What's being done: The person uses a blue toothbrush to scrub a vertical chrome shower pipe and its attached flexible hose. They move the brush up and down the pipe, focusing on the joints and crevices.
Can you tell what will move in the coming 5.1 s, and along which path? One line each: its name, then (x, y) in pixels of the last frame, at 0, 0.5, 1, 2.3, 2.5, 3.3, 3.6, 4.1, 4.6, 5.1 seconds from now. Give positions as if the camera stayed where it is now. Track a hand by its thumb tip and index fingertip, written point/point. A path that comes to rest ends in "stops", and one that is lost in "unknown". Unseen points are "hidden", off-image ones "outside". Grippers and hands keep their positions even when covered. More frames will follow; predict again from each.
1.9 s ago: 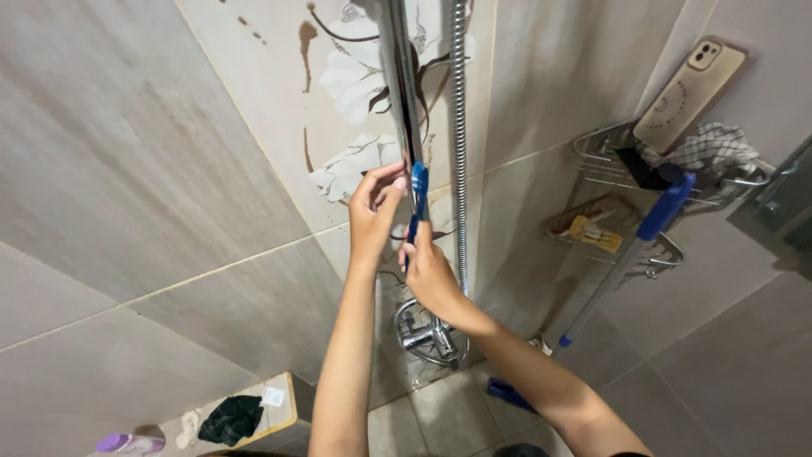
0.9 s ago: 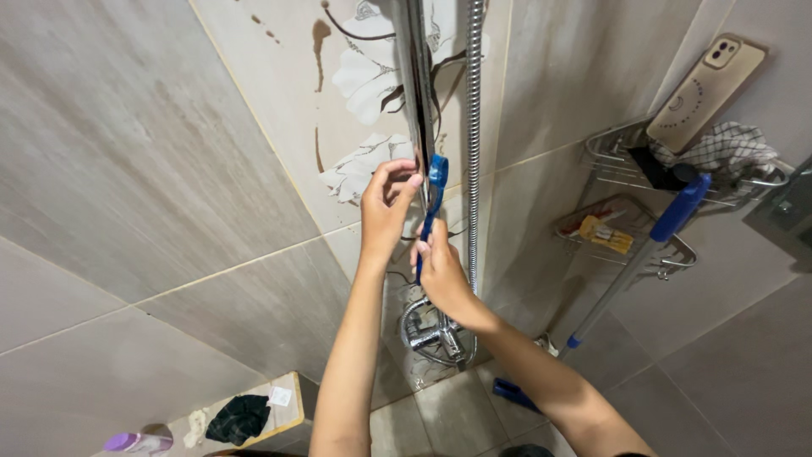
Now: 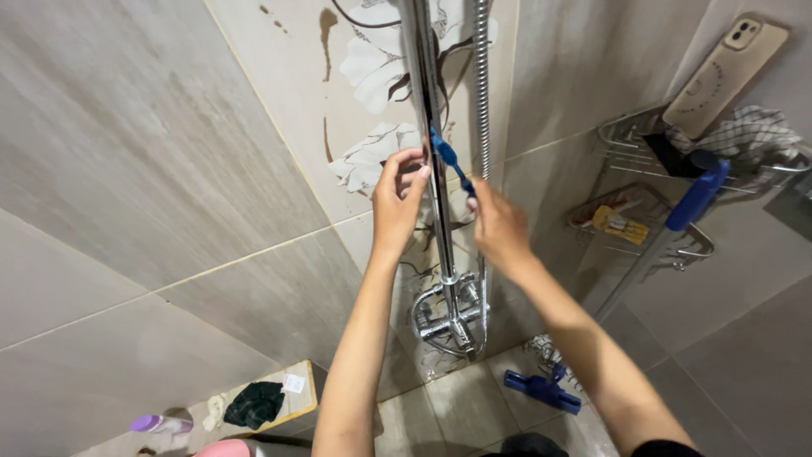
blue toothbrush: (463, 180) (476, 143) (477, 138) (462, 111) (469, 142) (470, 106) (477, 88) (472, 85) (461, 93) (476, 84)
left hand: (427, 172)/(420, 153) (430, 180)/(420, 158) (438, 180)/(420, 157) (437, 184)/(425, 164) (435, 184)/(423, 164) (446, 131)/(420, 100) (445, 128)/(421, 100) (446, 128)/(422, 111) (429, 93)/(407, 68) (436, 91)/(416, 73)
right hand: (479, 203)/(469, 183) (508, 146)/(490, 131) (508, 137)/(491, 124) (493, 114)/(480, 102) (500, 134)/(480, 126) (497, 116)/(484, 95) (501, 104)/(490, 81) (504, 95)/(490, 80) (498, 105)/(482, 80) (506, 94)/(494, 75)

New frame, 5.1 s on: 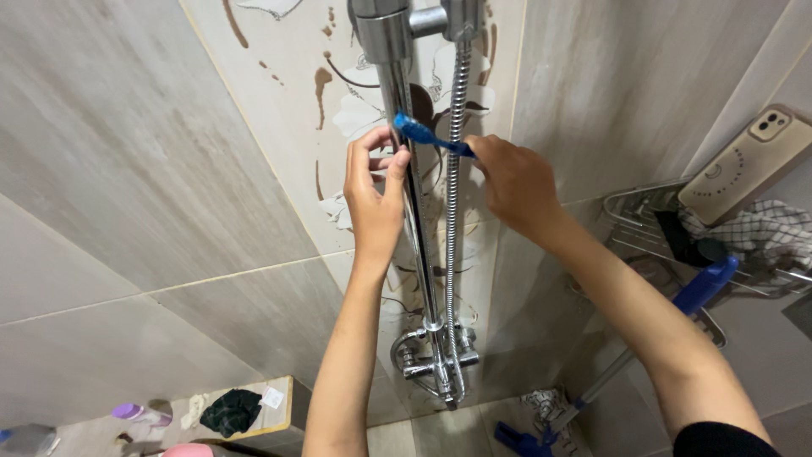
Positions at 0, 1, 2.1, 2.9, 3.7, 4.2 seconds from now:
blue toothbrush: (452, 146) (455, 166) (429, 163) (428, 199) (429, 212) (428, 222)
left hand: (406, 152)/(390, 132) (405, 163)/(395, 135) (403, 179)/(399, 158) (403, 189)/(399, 170) (402, 196)/(407, 186) (403, 201)/(406, 187)
right hand: (481, 158)/(469, 140) (455, 210)/(452, 181) (422, 197)/(421, 175) (423, 230)/(420, 219) (418, 241)/(420, 227) (420, 246)/(420, 236)

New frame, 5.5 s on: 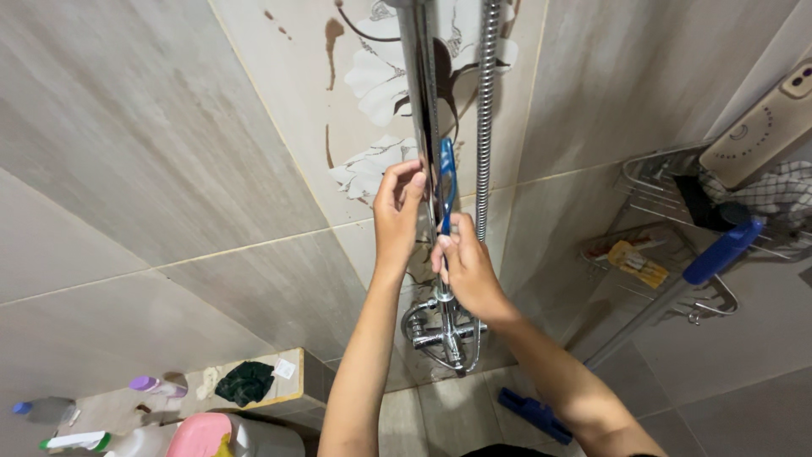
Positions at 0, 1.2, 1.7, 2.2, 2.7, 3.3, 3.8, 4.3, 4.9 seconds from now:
blue toothbrush: (448, 207) (450, 229) (449, 230) (450, 235) (452, 238) (452, 245) (454, 257) (455, 267) (452, 263)
left hand: (420, 176)/(420, 166) (426, 189)/(425, 175) (427, 191)/(426, 181) (428, 203)/(427, 190) (435, 219)/(433, 208) (432, 225)/(430, 205) (430, 228)/(426, 208) (430, 233)/(425, 213) (437, 243)/(431, 228)
right hand: (442, 236)/(438, 227) (442, 258)/(437, 254) (444, 259)/(440, 251) (443, 264)/(440, 258) (447, 269)/(444, 264) (448, 274)/(445, 271) (449, 283)/(445, 279) (451, 298)/(445, 289) (447, 285)/(443, 281)

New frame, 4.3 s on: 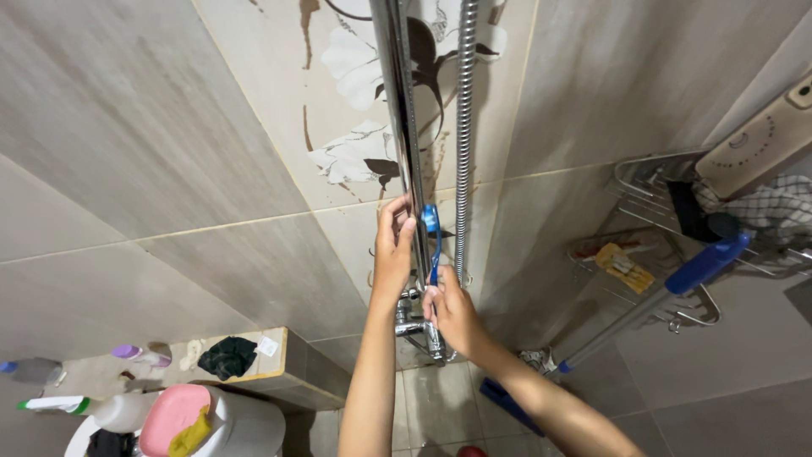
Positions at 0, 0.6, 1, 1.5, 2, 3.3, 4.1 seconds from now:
blue toothbrush: (436, 255) (434, 251) (430, 262) (426, 273) (429, 275) (435, 276) (440, 285)
left hand: (411, 220)/(408, 198) (420, 230)/(414, 214) (416, 229)/(412, 214) (415, 239)/(416, 227) (414, 243)/(414, 232) (421, 265)/(415, 247) (422, 268)/(417, 252)
right hand: (431, 286)/(425, 277) (428, 273)/(424, 268) (420, 290)/(418, 285) (417, 295)/(414, 293) (420, 299)/(418, 297) (428, 305)/(427, 301) (439, 314)/(435, 307)

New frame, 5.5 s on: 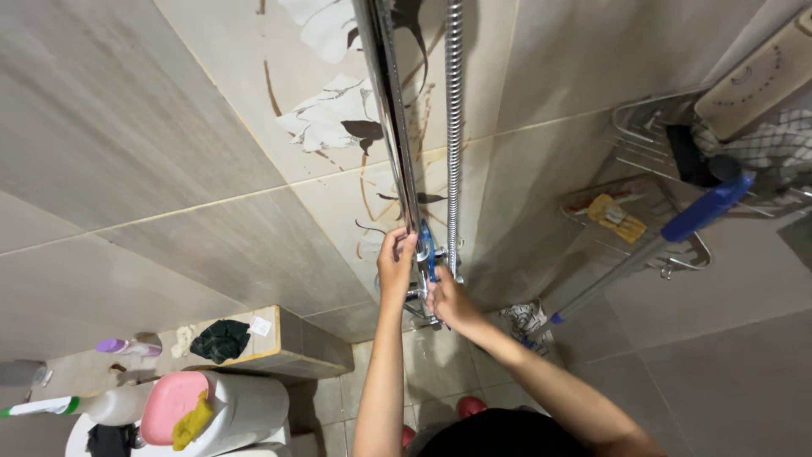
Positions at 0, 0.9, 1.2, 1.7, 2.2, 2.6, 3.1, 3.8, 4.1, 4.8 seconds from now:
blue toothbrush: (431, 261) (435, 270) (436, 275) (440, 273) (438, 288) (421, 285) (415, 282) (409, 278) (405, 270) (405, 270)
left hand: (413, 238)/(410, 230) (414, 251)/(409, 235) (413, 261)/(400, 238) (413, 262)/(405, 242) (396, 262)/(397, 245) (391, 266)/(395, 259) (389, 265)/(387, 252) (400, 246)/(400, 233) (393, 239)/(392, 225) (392, 241)/(388, 232)
right hand: (429, 283)/(427, 280) (436, 296)/(432, 285) (434, 300)/(430, 293) (444, 296)/(437, 284) (438, 318)/(437, 308) (423, 305)/(432, 294) (417, 301)/(419, 300) (408, 298)/(405, 297) stops

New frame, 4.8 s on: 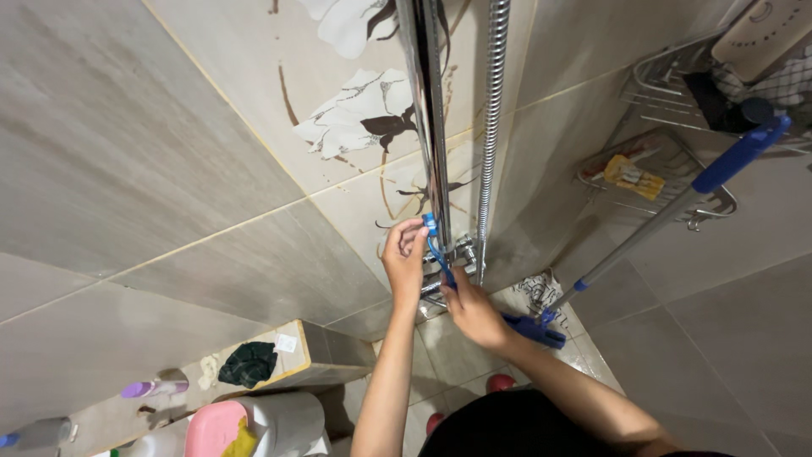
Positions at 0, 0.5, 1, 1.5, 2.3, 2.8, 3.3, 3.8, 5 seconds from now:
blue toothbrush: (441, 260) (449, 256) (450, 262) (447, 266) (449, 251) (456, 247) (454, 243) (448, 223) (450, 188)
left hand: (425, 232)/(419, 223) (425, 229)/(419, 218) (425, 231)/(423, 220) (423, 224)/(420, 212) (419, 215)/(412, 191) (423, 219)/(416, 192) (419, 211)/(415, 187) (402, 192)/(405, 160) (418, 174)/(399, 132)
right hand: (445, 291)/(448, 282) (459, 286)/(462, 275) (455, 288)/(457, 283) (443, 286)/(445, 281) (452, 275)/(449, 275) (459, 271)/(456, 270) (455, 264)/(453, 258) (447, 245)/(444, 238) (454, 214)/(452, 201)

